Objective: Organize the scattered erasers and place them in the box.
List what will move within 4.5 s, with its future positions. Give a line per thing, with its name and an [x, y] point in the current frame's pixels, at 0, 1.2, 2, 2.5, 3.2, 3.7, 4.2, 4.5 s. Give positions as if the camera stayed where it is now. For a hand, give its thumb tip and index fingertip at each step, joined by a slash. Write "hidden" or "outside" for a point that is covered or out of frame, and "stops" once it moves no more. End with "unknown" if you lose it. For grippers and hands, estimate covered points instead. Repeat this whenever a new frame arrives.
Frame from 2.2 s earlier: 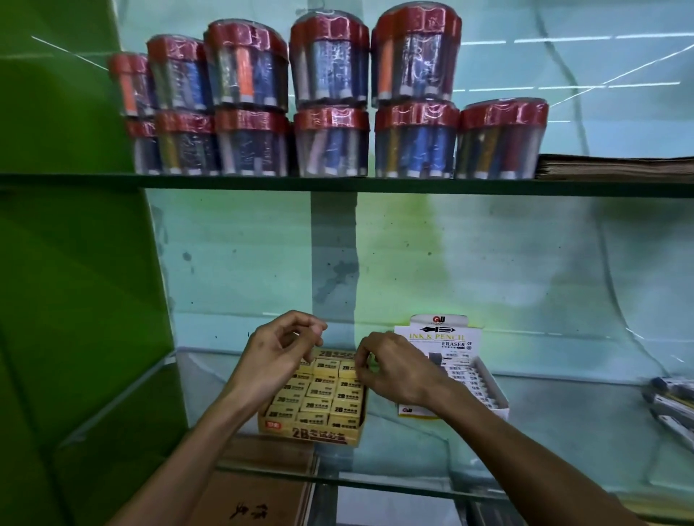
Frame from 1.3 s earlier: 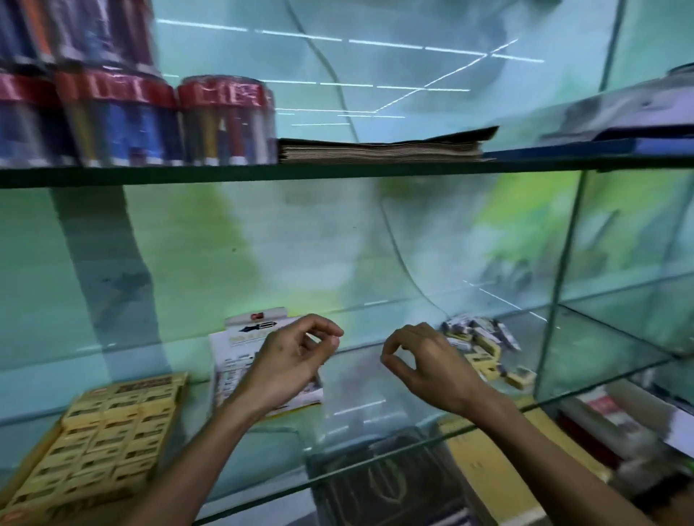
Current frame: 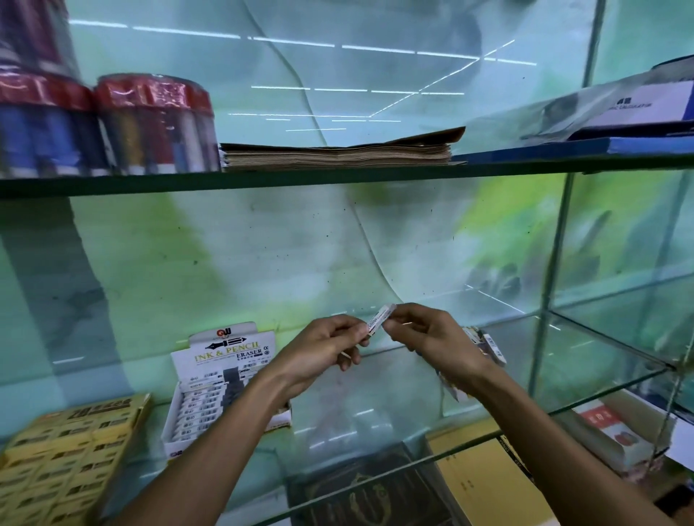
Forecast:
white eraser with grey tip: [380, 320] [206, 376] stops
white eraser with grey tip: [440, 357] [440, 357] [440, 357] [425, 351] [402, 324] [322, 351] [247, 371] [241, 372]
left hand: [365, 329]/[372, 335] [201, 377]/[198, 369] [272, 360]/[274, 365] [374, 380]/[376, 383] [346, 358]/[349, 359] [305, 344]/[304, 345] [189, 348]/[190, 346] [160, 363]/[161, 361]
right hand: [387, 325]/[380, 318] [255, 353]/[254, 339] [347, 351]/[345, 345] [422, 349]/[427, 343] [405, 315]/[393, 318] [325, 358]/[320, 337] [254, 364]/[250, 358] [254, 366]/[245, 362]

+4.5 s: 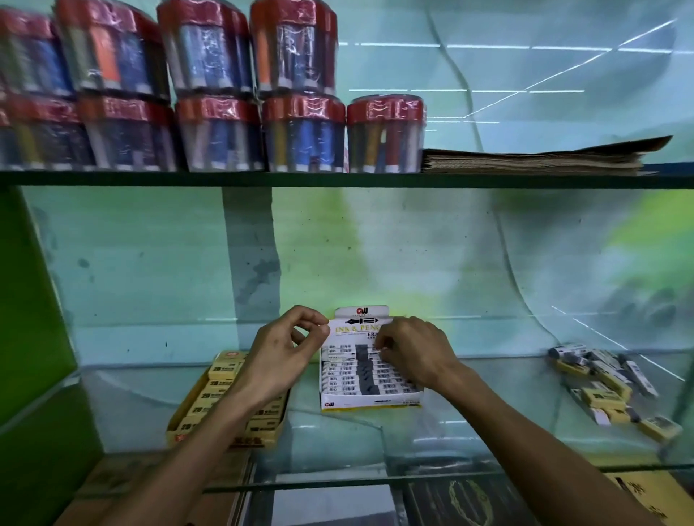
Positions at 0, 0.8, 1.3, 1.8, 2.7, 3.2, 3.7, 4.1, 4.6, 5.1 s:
white eraser with grey tip: [639, 376] [640, 369] [640, 364] [604, 337] [397, 323] [347, 351] stops
left hand: [325, 327]/[327, 325] [519, 378]/[519, 380] [592, 377]/[592, 379] [564, 348]/[562, 346] [403, 330]/[403, 320] [348, 354]/[346, 345] [344, 354]/[339, 348] [427, 360]/[427, 362] [543, 387]/[543, 388] [564, 381]/[563, 381]
right hand: [384, 346]/[375, 341] [557, 354]/[552, 350] [636, 364]/[638, 374] [620, 340]/[617, 333] [422, 322]/[421, 322] [415, 330]/[412, 328] [433, 335]/[428, 332] [499, 355]/[496, 352] [627, 365]/[632, 368] [614, 372]/[639, 396]

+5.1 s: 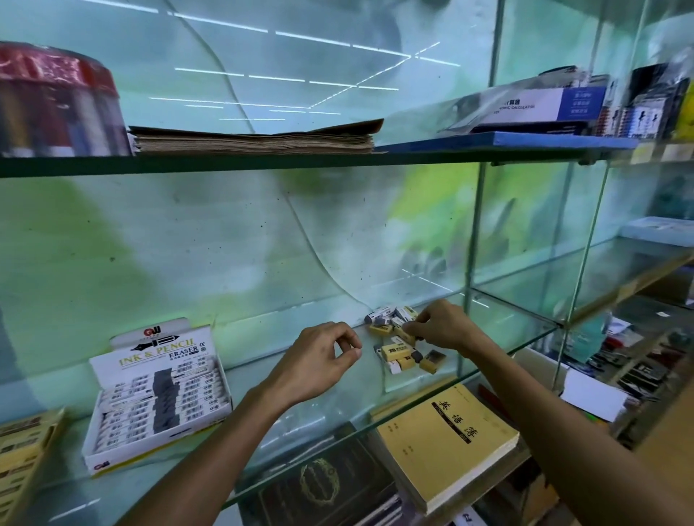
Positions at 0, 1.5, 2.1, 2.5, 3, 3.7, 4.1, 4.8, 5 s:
white eraser with grey tip: [406, 334] [240, 307] [190, 332] [164, 380] [190, 371] [190, 371] [190, 371] hidden hidden
yellow 2B eraser: [397, 350] [397, 350] [397, 350] [397, 350] [397, 350] [395, 352] [386, 341] [255, 352] [190, 377]
left hand: [360, 347]/[361, 348] [222, 317]/[225, 314] [83, 342]/[98, 339] [61, 350]/[76, 350] [165, 348]/[170, 345] [391, 352]/[382, 336] [382, 340]/[379, 334] [221, 347]/[227, 333] [109, 353]/[120, 346]
right hand: [405, 325]/[424, 339] [275, 319]/[267, 310] [194, 333]/[189, 320] [183, 374]/[173, 369] [241, 355]/[240, 354] [417, 318]/[408, 317] [403, 326]/[399, 321] [270, 359]/[269, 354] [204, 384]/[199, 378]

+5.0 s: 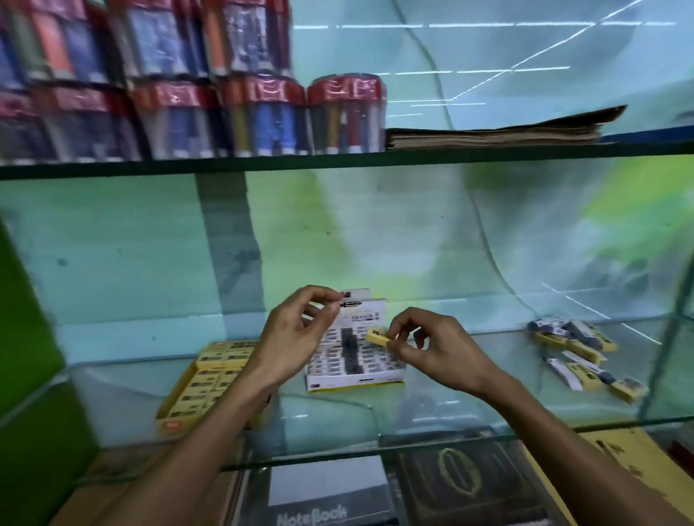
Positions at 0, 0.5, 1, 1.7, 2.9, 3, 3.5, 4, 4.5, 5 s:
yellow 2B eraser: [378, 337] [228, 363] [195, 369] hidden hidden hidden hidden hidden hidden hidden
white eraser with grey tip: [564, 374] [564, 374] [564, 374] [564, 374] [568, 376] [556, 363] [482, 314] [435, 292] [349, 290] [340, 334]
left hand: [336, 303]/[343, 300] [197, 295]/[209, 295] [174, 298]/[184, 296] [306, 297]/[313, 295] [554, 365]/[548, 358] [544, 357]/[535, 354] [465, 311]/[463, 312] [418, 295]/[421, 295] [346, 298]/[347, 290] [330, 339]/[336, 334]
right hand: [392, 345]/[391, 339] [243, 367]/[239, 358] [207, 371]/[205, 363] [365, 343]/[362, 344] [596, 319]/[588, 313] [586, 318]/[579, 314] [497, 319]/[492, 311] [452, 305]/[445, 309] [402, 311]/[396, 309] [402, 315]/[397, 312]

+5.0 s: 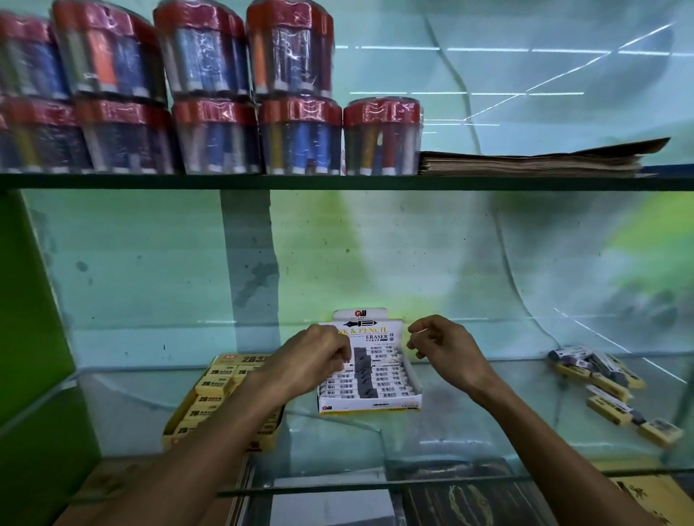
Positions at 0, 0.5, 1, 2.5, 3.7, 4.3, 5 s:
yellow 2B eraser: [609, 386] [609, 386] [617, 384] [399, 347] [277, 373] [277, 373] hidden
left hand: [341, 358]/[348, 353] [435, 363]/[436, 367] [550, 389]/[552, 390] [387, 338]/[389, 326] [241, 312]/[246, 303] [433, 333]/[443, 333] [565, 384]/[569, 385]
right hand: [416, 337]/[412, 333] [473, 349]/[468, 347] [612, 371]/[614, 373] [413, 359]/[411, 351] [285, 367]/[284, 362] [478, 361]/[477, 366] [610, 370]/[642, 388]

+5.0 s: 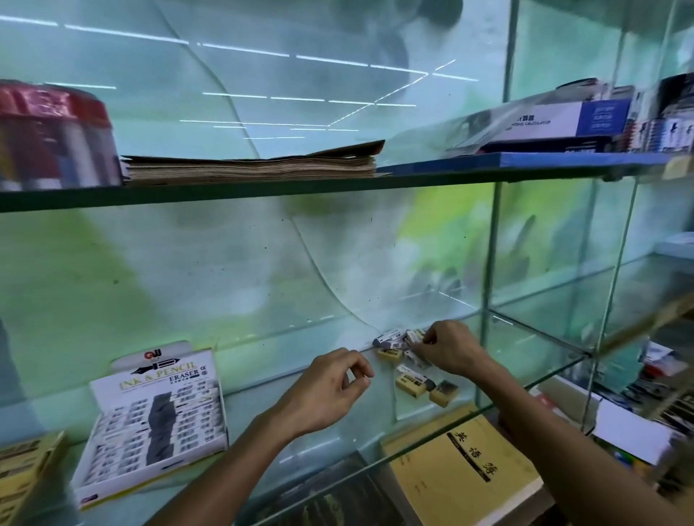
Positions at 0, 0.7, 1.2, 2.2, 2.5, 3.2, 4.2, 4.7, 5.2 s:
white eraser with grey tip: [416, 339] [352, 339] [267, 343] [163, 406] [166, 402] [185, 396] [185, 396] hidden hidden
white eraser with grey tip: hidden hidden hidden [370, 346] [370, 346] hidden [376, 327] [291, 349] [148, 377]
left hand: [369, 375]/[373, 374] [334, 339]/[333, 333] [241, 350]/[255, 355] [86, 369]/[106, 370] [85, 372]/[101, 372] [304, 373]/[311, 373] [340, 356]/[342, 344] [279, 352]/[283, 348] [139, 375]/[152, 377]
right hand: [415, 346]/[434, 357] [369, 341]/[364, 330] [299, 363]/[294, 336] [177, 402]/[171, 396] [182, 399]/[176, 390] [362, 348]/[364, 336] [397, 313]/[391, 314] [319, 332]/[312, 334] [192, 366]/[189, 361]

